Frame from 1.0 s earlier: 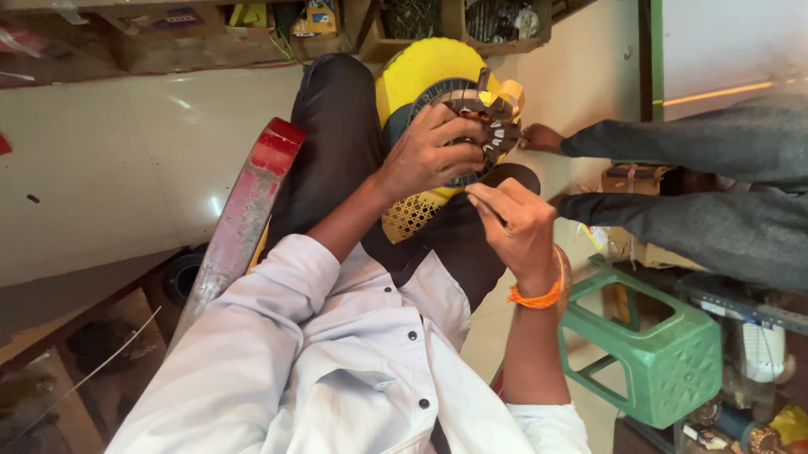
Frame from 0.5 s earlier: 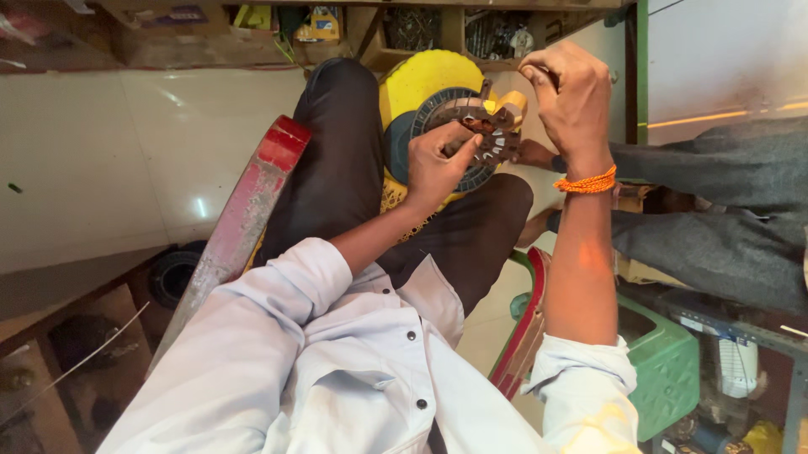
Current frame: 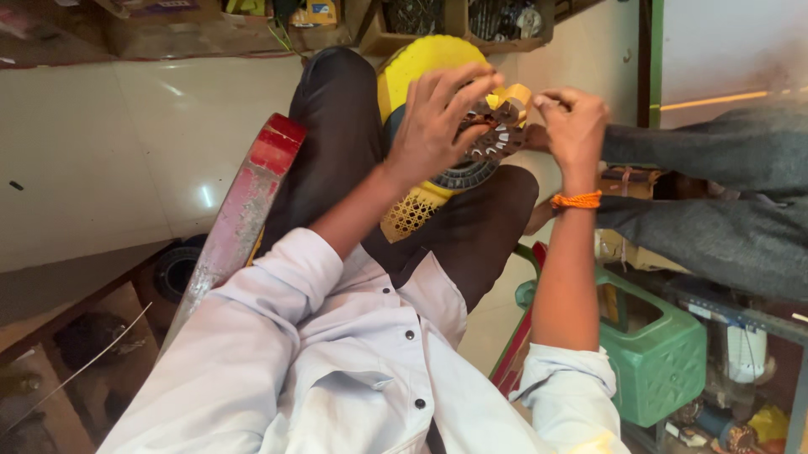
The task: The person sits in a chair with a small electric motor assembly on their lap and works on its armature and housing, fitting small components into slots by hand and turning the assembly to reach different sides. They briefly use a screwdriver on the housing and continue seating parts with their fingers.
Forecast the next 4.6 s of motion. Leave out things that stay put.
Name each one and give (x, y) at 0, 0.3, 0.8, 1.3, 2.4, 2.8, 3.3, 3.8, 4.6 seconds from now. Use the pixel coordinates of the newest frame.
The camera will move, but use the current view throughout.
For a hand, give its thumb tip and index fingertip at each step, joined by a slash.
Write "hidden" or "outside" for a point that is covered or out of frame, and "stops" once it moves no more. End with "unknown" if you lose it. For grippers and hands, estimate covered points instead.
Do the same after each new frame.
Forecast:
left hand: (483, 132)/(488, 84) (488, 141)/(510, 58) (487, 142)/(509, 56) (479, 165)/(490, 152) (489, 134)/(497, 81) (487, 140)/(507, 67) (481, 164)/(502, 147) (485, 140)/(474, 142) (487, 137)/(520, 68)
right hand: (544, 98)/(546, 92) (562, 125)/(560, 123) (547, 117)/(541, 118) (482, 184)/(484, 178) (531, 97)/(533, 100) (554, 123)/(553, 123) (476, 184)/(479, 178) (526, 82)/(530, 74) (551, 119)/(547, 118)

